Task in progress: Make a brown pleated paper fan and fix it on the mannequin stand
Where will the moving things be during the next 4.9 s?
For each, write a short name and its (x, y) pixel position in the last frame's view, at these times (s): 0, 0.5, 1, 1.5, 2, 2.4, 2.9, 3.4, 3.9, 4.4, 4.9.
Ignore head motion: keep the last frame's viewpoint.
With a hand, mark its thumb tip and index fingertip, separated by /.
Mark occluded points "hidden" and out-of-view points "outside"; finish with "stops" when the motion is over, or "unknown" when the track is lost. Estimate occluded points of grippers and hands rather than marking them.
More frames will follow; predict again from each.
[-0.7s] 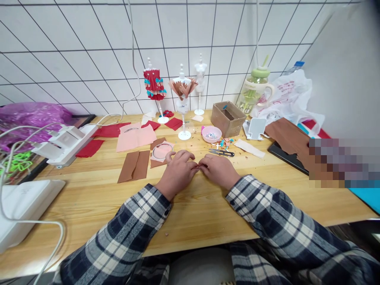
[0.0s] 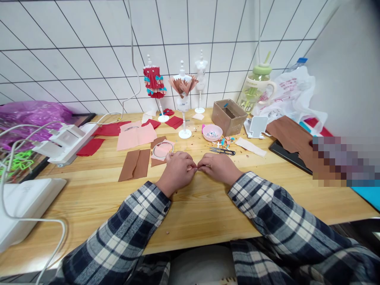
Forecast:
pink and brown pleated paper fan: (196, 167) (198, 169) (197, 168) (192, 163) (193, 164) (195, 159) (196, 159) (196, 160) (199, 162) (201, 169) (198, 165)
left hand: (195, 167)/(196, 170) (198, 169)/(199, 169) (197, 167)/(198, 172) (194, 162)/(195, 165) (194, 163)/(194, 167) (195, 158)/(194, 161) (196, 161)/(197, 163) (196, 159)/(197, 161) (197, 162)/(199, 164) (197, 170)/(201, 174) (196, 166)/(195, 168)
right hand: (200, 167)/(198, 168) (200, 168)/(199, 169) (200, 167)/(199, 169) (221, 154)/(218, 154) (220, 158)/(220, 160) (197, 162)/(198, 163) (196, 159)/(198, 163) (196, 160)/(201, 166) (198, 164)/(199, 164) (204, 167)/(202, 169) (199, 165)/(200, 167)

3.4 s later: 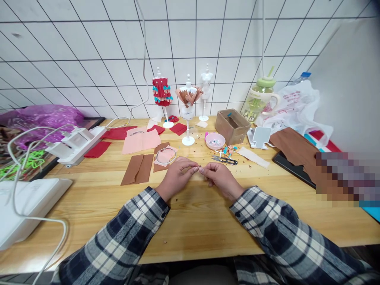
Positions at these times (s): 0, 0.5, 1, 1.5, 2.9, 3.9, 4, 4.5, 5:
pink and brown pleated paper fan: (198, 168) (201, 170) (203, 176) (200, 172) (200, 170) stops
left hand: (198, 167)/(199, 168) (199, 170)/(201, 172) (198, 178)/(202, 182) (197, 173)/(197, 175) (203, 174)/(200, 169) (198, 166)/(196, 168) (196, 164)/(195, 166) (201, 168)/(197, 163) (200, 167)/(196, 162)
right hand: (198, 168)/(203, 173) (200, 172)/(201, 172) (205, 175)/(203, 176) (201, 173)/(201, 175) (201, 167)/(205, 168) (200, 171)/(199, 166) (201, 171)/(200, 167) (202, 171)/(201, 167) (202, 167)/(201, 164)

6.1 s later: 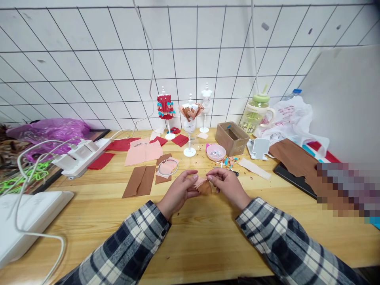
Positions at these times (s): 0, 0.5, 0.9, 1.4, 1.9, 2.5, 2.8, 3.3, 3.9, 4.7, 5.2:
pink and brown pleated paper fan: (202, 185) (199, 182) (202, 177) (197, 182) (198, 181) (204, 182) (200, 181) (198, 182) (196, 179) (194, 176) (198, 164)
small black thread snips: (234, 173) (234, 173) (234, 173) (234, 173) (234, 173) (234, 173) (234, 173) (234, 173) (234, 173) (223, 167) (217, 169)
left hand: (200, 177)/(197, 173) (202, 183)/(199, 172) (188, 169)/(192, 170) (197, 178)/(195, 169) (195, 175)/(193, 167) (201, 179)/(202, 172) (201, 180)/(199, 179) (197, 173)/(194, 172) (196, 175)/(191, 168) (194, 172)/(189, 165) (198, 159)/(192, 154)
right hand: (206, 177)/(206, 177) (210, 179)/(203, 178) (212, 175)/(208, 174) (205, 183)/(201, 170) (203, 180)/(202, 174) (209, 181)/(204, 173) (204, 182)/(203, 176) (202, 185)/(202, 173) (206, 180)/(205, 167) (223, 170)/(225, 171) (210, 169)/(210, 174)

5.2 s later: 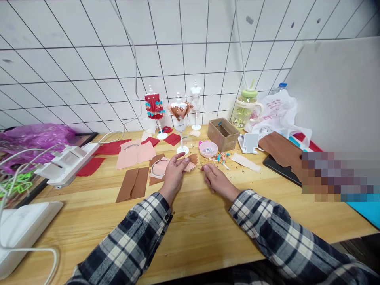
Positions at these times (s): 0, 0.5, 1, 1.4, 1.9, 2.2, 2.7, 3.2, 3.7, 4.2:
pink and brown pleated paper fan: (191, 163) (198, 166) (193, 164) stops
left hand: (190, 158)/(185, 153) (196, 167)/(190, 158) (193, 164)/(192, 165) stops
right hand: (202, 167)/(203, 172) (200, 168)/(204, 168) (208, 161)/(204, 169) (202, 170)/(200, 179) stops

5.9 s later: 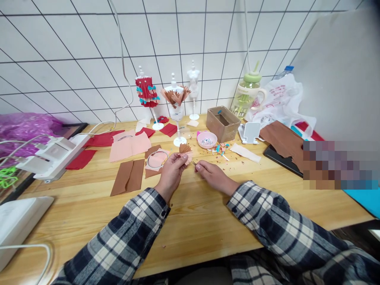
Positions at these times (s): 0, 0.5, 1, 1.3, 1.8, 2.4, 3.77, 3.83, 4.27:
pink and brown pleated paper fan: (186, 153) (189, 152) (187, 152) (191, 157) (203, 157) (200, 162) (204, 159) (204, 159) (204, 144)
small black thread snips: (195, 164) (195, 161) (203, 158) (201, 168) stops
white mannequin stand with brown pleats: (176, 112) (176, 112) (176, 112) (176, 112) (176, 112) (176, 112) (173, 107) (173, 108) (173, 128)
left hand: (188, 155)/(183, 156) (189, 157)/(185, 157) (188, 156)/(184, 156) (185, 159)/(188, 159) (186, 160)/(188, 152) (201, 171)/(199, 173) (182, 105)/(175, 100) (183, 105)/(177, 105) (183, 122)/(180, 123)
right hand: (196, 165)/(196, 172) (197, 163)/(197, 171) (201, 162)/(202, 163) (203, 166)/(201, 164) (199, 162)/(200, 163) (200, 163)/(202, 163) (201, 160)/(203, 163) (201, 159)/(203, 162) (200, 144)/(202, 148)

